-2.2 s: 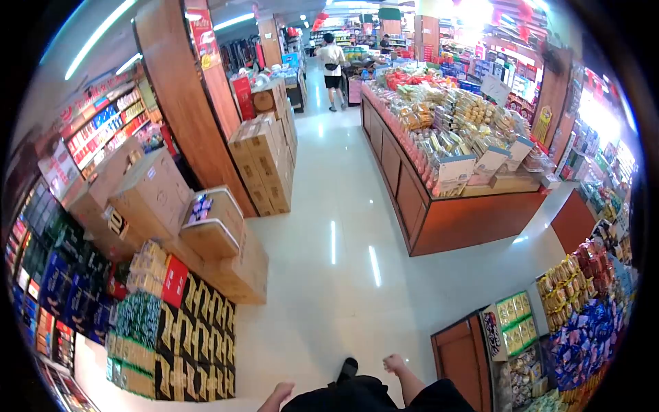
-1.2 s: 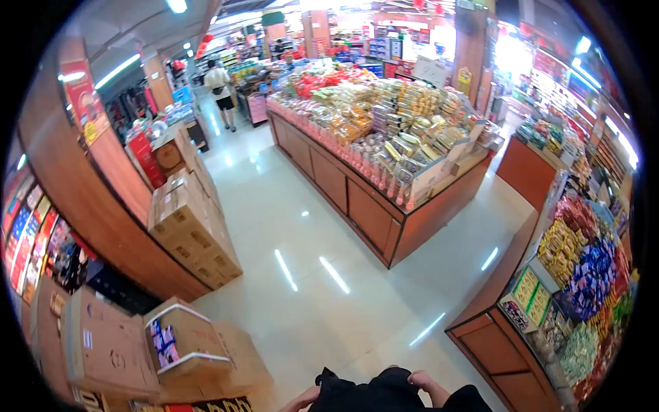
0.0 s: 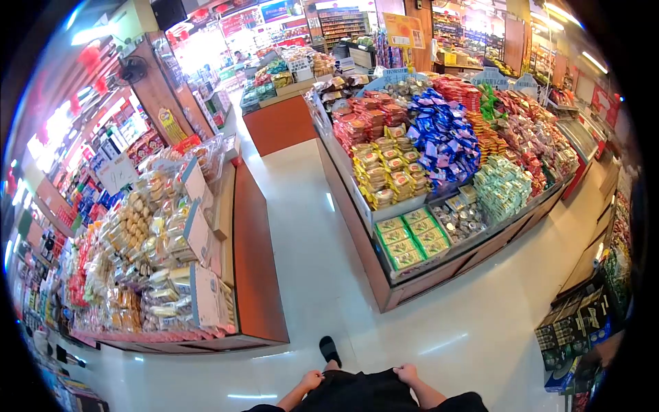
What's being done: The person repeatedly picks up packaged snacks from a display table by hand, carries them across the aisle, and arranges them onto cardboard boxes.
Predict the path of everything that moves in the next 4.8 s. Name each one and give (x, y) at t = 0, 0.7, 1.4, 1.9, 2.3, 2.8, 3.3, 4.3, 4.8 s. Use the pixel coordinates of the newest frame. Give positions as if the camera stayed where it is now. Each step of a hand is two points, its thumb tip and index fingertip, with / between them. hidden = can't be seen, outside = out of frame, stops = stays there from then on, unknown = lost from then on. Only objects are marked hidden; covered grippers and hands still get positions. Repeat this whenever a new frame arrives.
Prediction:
red wrapped round cake: (347, 130) (347, 130) (347, 130) (358, 125) (371, 182) (356, 345) outside outside (356, 263)
left hand: (325, 377)/(322, 377) (303, 276)/(307, 275) (342, 125)/(342, 120) (349, 124)/(349, 117) (356, 175)/(360, 170) (349, 330)/(360, 333) outside outside/(429, 411) (348, 271)/(344, 259)
right hand: (392, 370)/(398, 371) (339, 262)/(341, 263) (349, 145)/(355, 145) (355, 129)/(361, 133) (368, 188)/(373, 194) (348, 349)/(357, 354) outside outside (361, 276)/(370, 274)

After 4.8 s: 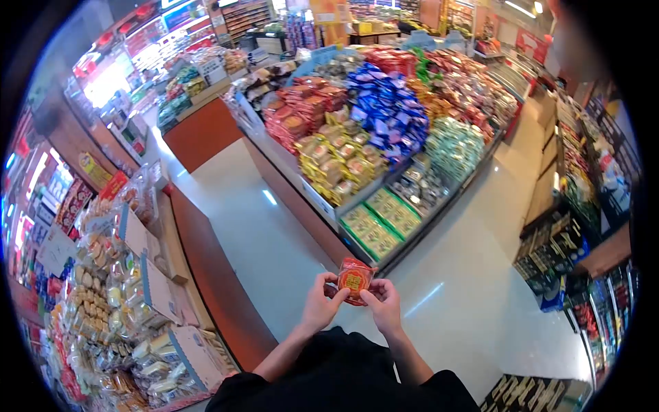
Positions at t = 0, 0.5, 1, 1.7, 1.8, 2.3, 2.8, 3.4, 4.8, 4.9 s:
red wrapped round cake: (354, 281) (297, 174) (291, 123) (289, 118) stops
left hand: (348, 291)/(338, 279) (300, 188)/(282, 167) (292, 129)/(283, 113) (292, 121)/(287, 102) (300, 134)/(298, 116) (325, 375)/(343, 383) outside outside unknown
right hand: (363, 292)/(370, 285) (307, 182)/(311, 181) (298, 131)/(299, 132) (306, 153)/(310, 154) (309, 167)/(317, 169) (332, 363)/(351, 370) outside outside unknown

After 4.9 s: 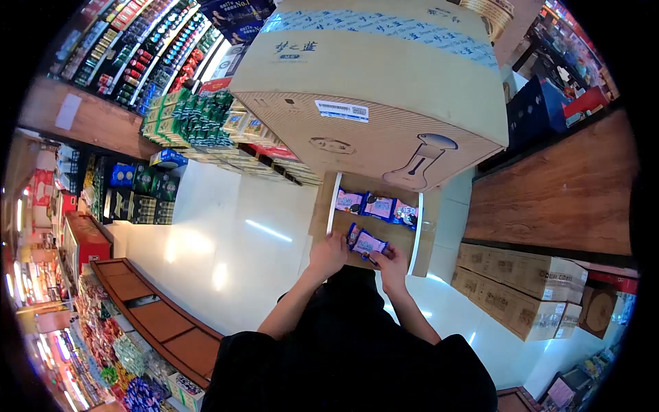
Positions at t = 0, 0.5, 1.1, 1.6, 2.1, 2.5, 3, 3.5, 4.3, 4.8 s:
pair of blue and pink cookie packets: (367, 243) (352, 249) (211, 330) (180, 364) (152, 382) (146, 397) outside outside hidden hidden
left hand: (347, 241)/(339, 231) (342, 253)/(344, 249) (207, 340)/(206, 332) (178, 370)/(181, 368) (150, 383)/(155, 385) (144, 398)/(148, 399) outside outside (138, 363)/(130, 358) (185, 364)/(181, 352)
right hand: (374, 251)/(378, 244) (355, 258)/(357, 245) (214, 337)/(207, 317) (180, 365)/(174, 354) (147, 381)/(145, 377) (142, 396)/(141, 393) outside outside (131, 361)/(130, 355) (178, 355)/(181, 347)

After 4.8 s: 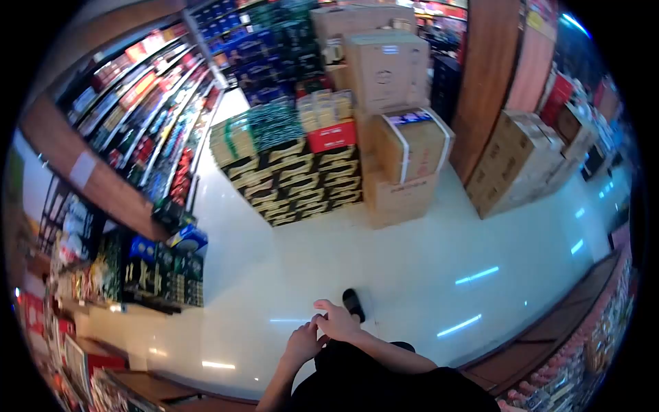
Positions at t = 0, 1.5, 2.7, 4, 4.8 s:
bunch of three blue and pink cookie packets: (409, 118) (413, 109) (412, 104) (332, 306) outside
left hand: (328, 337)/(316, 321) (399, 124)/(393, 118) (409, 111)/(402, 117) (332, 309)/(328, 324) outside
right hand: (317, 315)/(317, 304) (426, 120)/(420, 114) (413, 113)/(414, 117) (331, 298)/(326, 297) outside

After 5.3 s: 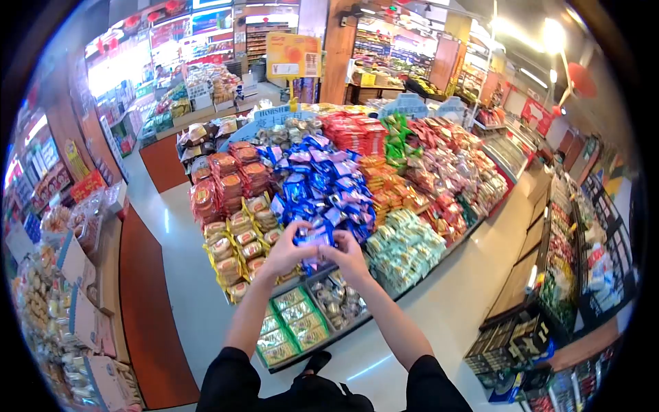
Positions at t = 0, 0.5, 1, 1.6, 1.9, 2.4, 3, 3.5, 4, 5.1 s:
red wrapped round cake: (203, 196) (203, 196) (203, 196) (203, 196) (203, 196) (203, 196) (203, 196) (203, 195) (182, 209) outside
bunch of three blue and pink cookie packets: (314, 238) (288, 136) hidden hidden hidden hidden hidden hidden hidden hidden
left hand: (317, 252)/(310, 229) (297, 135)/(277, 131) (325, 178)/(316, 159) outside outside (173, 360)/(177, 341) (164, 256)/(165, 240) (203, 206)/(204, 179) (180, 218)/(184, 196) outside
right hand: (323, 248)/(329, 235) (333, 228)/(340, 220) (386, 356)/(393, 355) outside outside (246, 401)/(265, 397) (177, 279)/(188, 274) (192, 211)/(208, 207) (177, 217)/(197, 218) outside

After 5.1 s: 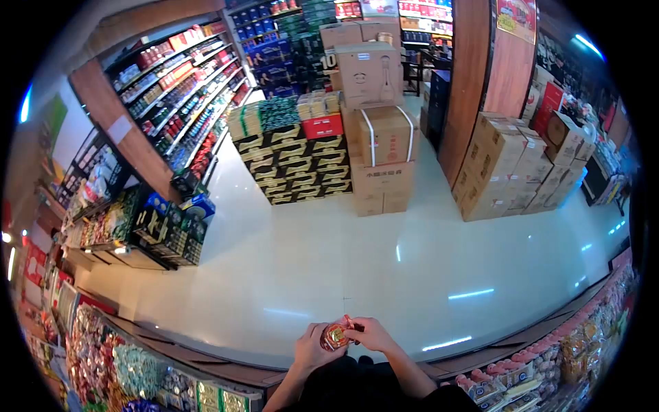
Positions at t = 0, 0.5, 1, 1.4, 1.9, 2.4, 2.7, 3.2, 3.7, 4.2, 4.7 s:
red wrapped round cake: (336, 336) (362, 211) (371, 141) (374, 111) (371, 104) (365, 102) (362, 101) (360, 103) hidden hidden hidden
left hand: (345, 345)/(328, 324) (358, 213)/(350, 212) (369, 149)/(361, 148) (373, 120)/(367, 120) (370, 111)/(362, 109) (365, 112)/(358, 111) (362, 111)/(355, 113) (325, 168)/(324, 177) (287, 281)/(293, 287) (282, 360)/(288, 358) outside
right hand: (345, 332)/(347, 329) (371, 217)/(373, 219) (380, 148)/(384, 147) (380, 116)/(381, 116) (375, 113)/(377, 112) (371, 113)/(373, 109) (368, 112)/(372, 108) (360, 122)/(364, 115) (301, 226)/(289, 231) (277, 312)/(268, 317) outside

